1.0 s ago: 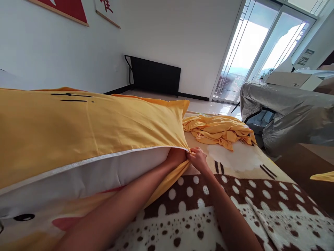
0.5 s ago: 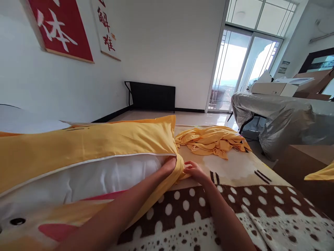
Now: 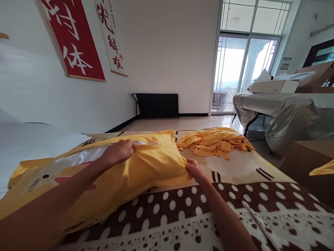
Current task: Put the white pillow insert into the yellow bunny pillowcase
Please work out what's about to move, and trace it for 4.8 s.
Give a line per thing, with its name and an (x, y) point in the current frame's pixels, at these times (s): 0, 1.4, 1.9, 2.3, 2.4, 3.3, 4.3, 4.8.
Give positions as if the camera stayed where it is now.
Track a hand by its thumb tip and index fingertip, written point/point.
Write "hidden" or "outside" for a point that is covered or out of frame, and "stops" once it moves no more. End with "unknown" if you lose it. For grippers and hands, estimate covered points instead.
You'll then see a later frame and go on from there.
yellow bunny pillowcase: (107, 180) (151, 179) (142, 174) (139, 187) (137, 181) (137, 194) (155, 198) (169, 194)
white pillow insert: (91, 157) (149, 146) (137, 142) (135, 151) (133, 150) (136, 153) (154, 163) (172, 153)
left hand: (137, 148)/(134, 151) (120, 218)/(129, 219) (101, 196)/(101, 213) (96, 224)/(108, 222) (104, 214)/(112, 211) (66, 249)/outside (108, 179)/(118, 181) unknown
right hand: (187, 168)/(184, 168) (182, 190)/(181, 191) (190, 173)/(192, 177) (184, 185)/(187, 189) (177, 183)/(180, 184) (200, 189)/(203, 194) unknown

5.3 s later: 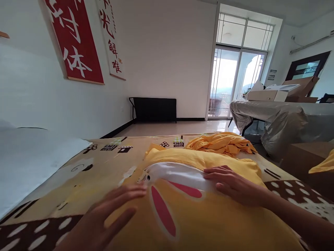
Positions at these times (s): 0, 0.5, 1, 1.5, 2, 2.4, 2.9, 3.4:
yellow bunny pillowcase: (193, 202) (191, 199) (191, 190) (191, 191) (194, 190) (188, 194) (188, 190) (183, 175)
white pillow insert: (185, 176) (196, 180) (190, 151) (185, 159) (187, 161) (190, 163) (191, 158) hidden
left hand: (133, 214)/(143, 198) (160, 172)/(154, 183) (157, 158)/(140, 169) (164, 169)/(147, 181) (165, 170)/(155, 178) (185, 170)/(180, 175) (164, 159)/(158, 166) (154, 130)/(139, 140)
right hand: (216, 188)/(204, 180) (254, 210)/(251, 208) (239, 147)/(245, 153) (223, 148)/(228, 155) (224, 158)/(222, 158) (204, 168)/(206, 173) (222, 157)/(231, 165) (222, 130)/(229, 137)

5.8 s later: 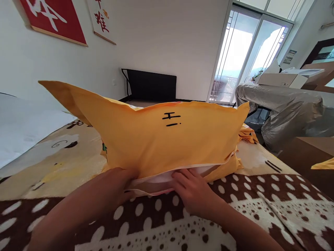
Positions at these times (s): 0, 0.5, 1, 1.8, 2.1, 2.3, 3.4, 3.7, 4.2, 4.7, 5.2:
yellow bunny pillowcase: (167, 146) (169, 146) (169, 146) (171, 146) stops
white pillow insert: (166, 178) (169, 171) (172, 168) (176, 167) (175, 165) (177, 164) (175, 159) (175, 153) (179, 155) stops
right hand: (181, 189)/(176, 191) (180, 176)/(180, 177) (183, 171)/(178, 164) (184, 169)/(182, 170) (184, 169)/(182, 169) (184, 168)/(181, 168) (130, 176)/(129, 177) (137, 172)/(135, 177) (134, 169)/(132, 171) (133, 172)/(133, 176) (142, 170)/(141, 172)

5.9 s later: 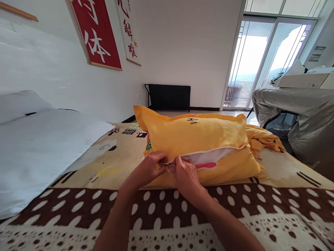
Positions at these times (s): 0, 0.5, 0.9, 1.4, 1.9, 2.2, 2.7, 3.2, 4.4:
white pillow insert: (204, 156) (204, 161) (205, 162) (212, 164) (200, 168) (222, 163) (226, 163) (233, 162) hidden
left hand: (164, 166)/(164, 167) (164, 168)/(159, 168) (172, 167)/(159, 169) (172, 170)/(160, 171) (165, 175)/(160, 175) (181, 170)/(176, 178) (207, 166)/(209, 166) (203, 169)/(205, 172) (208, 173)/(208, 176)
right hand: (177, 168)/(173, 167) (179, 168)/(176, 169) (179, 170)/(177, 170) (191, 172)/(194, 174) (211, 169)/(210, 173) (213, 171)/(211, 176) (214, 174)/(211, 173) (219, 168)/(217, 171) (247, 168)/(247, 171)

